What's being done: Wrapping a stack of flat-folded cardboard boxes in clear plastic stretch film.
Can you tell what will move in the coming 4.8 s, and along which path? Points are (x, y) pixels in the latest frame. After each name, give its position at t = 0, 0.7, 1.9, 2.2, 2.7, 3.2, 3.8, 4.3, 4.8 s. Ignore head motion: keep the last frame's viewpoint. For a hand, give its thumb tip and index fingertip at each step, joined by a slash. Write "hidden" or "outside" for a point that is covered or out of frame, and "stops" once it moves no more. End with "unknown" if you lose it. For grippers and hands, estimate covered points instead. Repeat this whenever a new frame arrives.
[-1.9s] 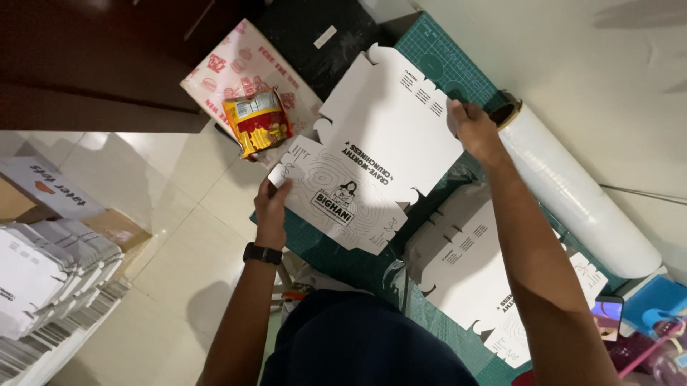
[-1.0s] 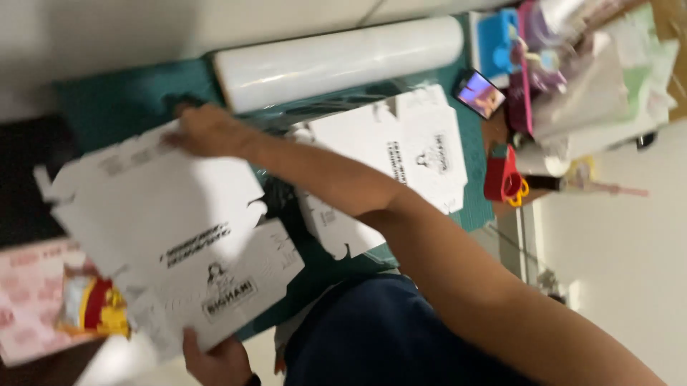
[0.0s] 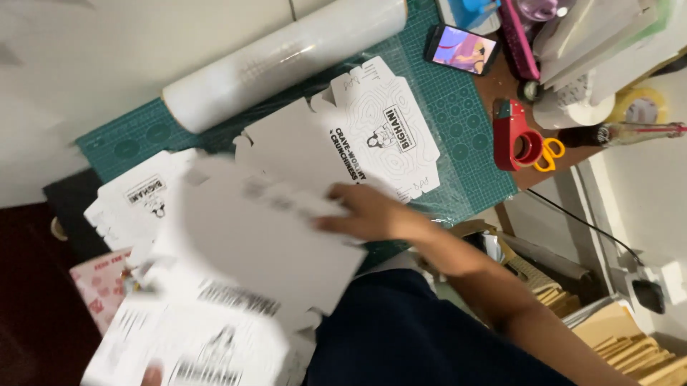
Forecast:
bundle of flat white printed boxes: (238, 281) (345, 164) (346, 165) (348, 165) (348, 164) (348, 159) (349, 159) (348, 158) (345, 163)
right hand: (311, 223)/(325, 200) (428, 160)/(436, 166) (446, 148)/(456, 147) (420, 120)/(429, 115) (412, 125)/(423, 133) (415, 121)/(425, 124) (414, 128)/(428, 134) (417, 126)/(429, 134) (417, 134)/(434, 144)

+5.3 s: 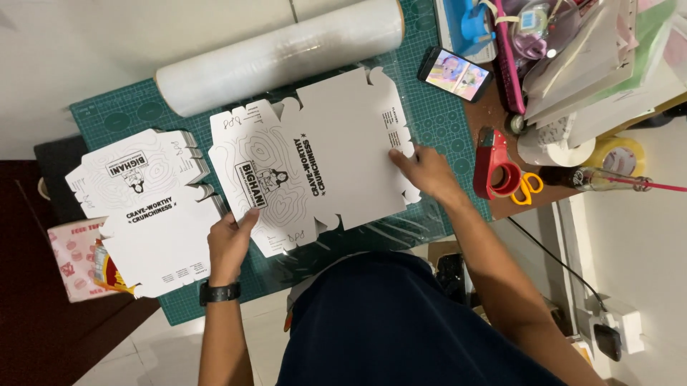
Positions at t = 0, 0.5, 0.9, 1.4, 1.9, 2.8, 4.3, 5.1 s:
bundle of flat white printed boxes: (315, 161) (314, 163) (320, 159) (326, 155) (331, 151) stops
left hand: (254, 216)/(251, 224) (245, 182)/(236, 187) (245, 187)/(241, 187) (242, 179)/(223, 204) (211, 271)/(217, 269) (173, 288)/(178, 292) (176, 278)/(176, 285) (175, 278)/(175, 284)
right hand: (390, 152)/(404, 163) (391, 125)/(398, 138) (375, 118)/(402, 139) (396, 103)/(402, 123) (433, 126)/(432, 125) (339, 182)/(338, 170) (280, 199)/(280, 185) (273, 207)/(275, 192)

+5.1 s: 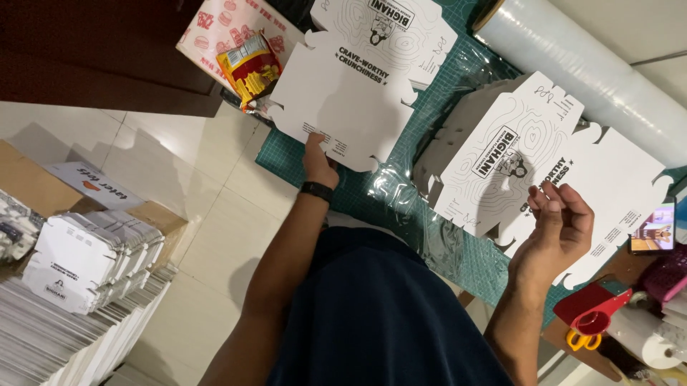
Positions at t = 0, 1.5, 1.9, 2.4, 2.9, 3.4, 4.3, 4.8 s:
bundle of flat white printed boxes: (360, 71) (294, 117) (286, 125) (413, 177) (543, 176) (554, 184) (550, 179) (554, 185)
left hand: (325, 136)/(323, 142) (241, 151)/(248, 160) (222, 170)/(224, 172) (325, 155)/(313, 135) (522, 131)/(500, 123) (482, 112)/(474, 99) (502, 159)/(481, 148) (505, 158)/(482, 140)
right hand: (556, 202)/(563, 191) (331, 64)/(362, 60) (340, 69)/(368, 91) (533, 217)/(551, 200) (643, 246)/(630, 248) (655, 241)/(622, 242) (656, 237)/(639, 233) outside/(649, 257)

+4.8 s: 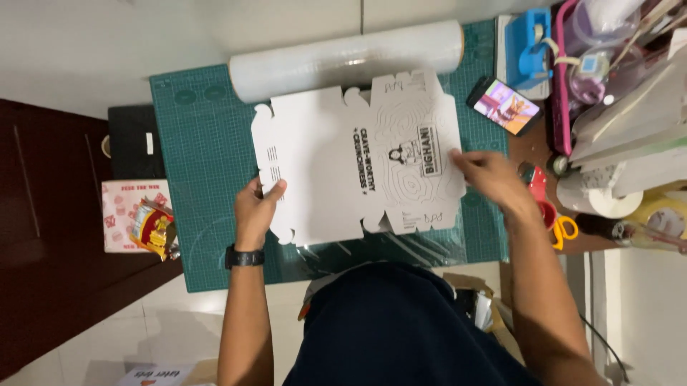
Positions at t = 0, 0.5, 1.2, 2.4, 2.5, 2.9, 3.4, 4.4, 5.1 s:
left hand: (286, 179)/(274, 175) (293, 181)/(283, 188) (295, 186)/(284, 199) (272, 146)/(267, 160) (274, 144)/(269, 158) (269, 146)/(267, 159) (254, 154)/(276, 152) (252, 150)/(276, 157) (270, 213)/(274, 202)
right hand: (446, 148)/(453, 161) (426, 150)/(441, 153) (434, 160)/(445, 163) (432, 116)/(441, 127) (438, 113)/(442, 124) (428, 121)/(438, 129) (468, 118)/(441, 113) (463, 117)/(435, 119) (462, 171)/(443, 164)

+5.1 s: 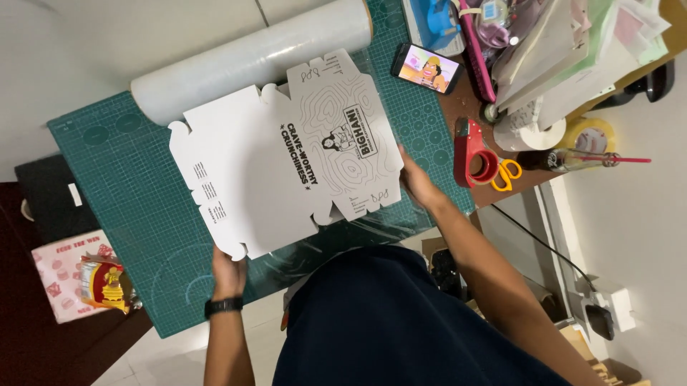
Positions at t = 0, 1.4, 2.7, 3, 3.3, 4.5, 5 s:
sheet of clear stretch film: (333, 238) (333, 238) (366, 290) (366, 321) (380, 339) (330, 268) (330, 245)
left hand: (223, 233)/(225, 220) (291, 294)/(286, 292) outside outside outside outside/(86, 383) (142, 353)/(90, 360)
right hand: (396, 141)/(379, 139) (415, 242)/(415, 231) (478, 314)/(477, 318) (495, 306)/(494, 300) (522, 324)/(516, 275) (539, 254)/(575, 243) (529, 219)/(546, 207)

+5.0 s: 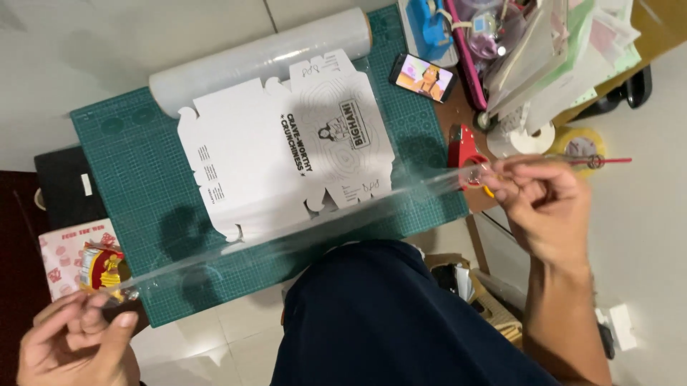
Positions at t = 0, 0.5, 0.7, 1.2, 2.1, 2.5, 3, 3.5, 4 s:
sheet of clear stretch film: (317, 223) (316, 242) (324, 249) (329, 280) (315, 271) (319, 269) (327, 291) (288, 190) (299, 165)
left hand: (127, 307)/(77, 305) (145, 322)/(113, 324) (152, 349)/(123, 329) (129, 378)/(132, 373) outside/(116, 368) (103, 385)/(120, 371) outside (60, 238)/(60, 235) (144, 117)/(157, 129)
right hand: (501, 193)/(513, 177) (497, 211)/(512, 203) (507, 214)/(515, 211) (519, 226)/(517, 231) (533, 237)/(529, 231) (531, 231)/(533, 219) (557, 264)/(558, 261) (503, 79)/(491, 102) (389, 47)/(385, 59)

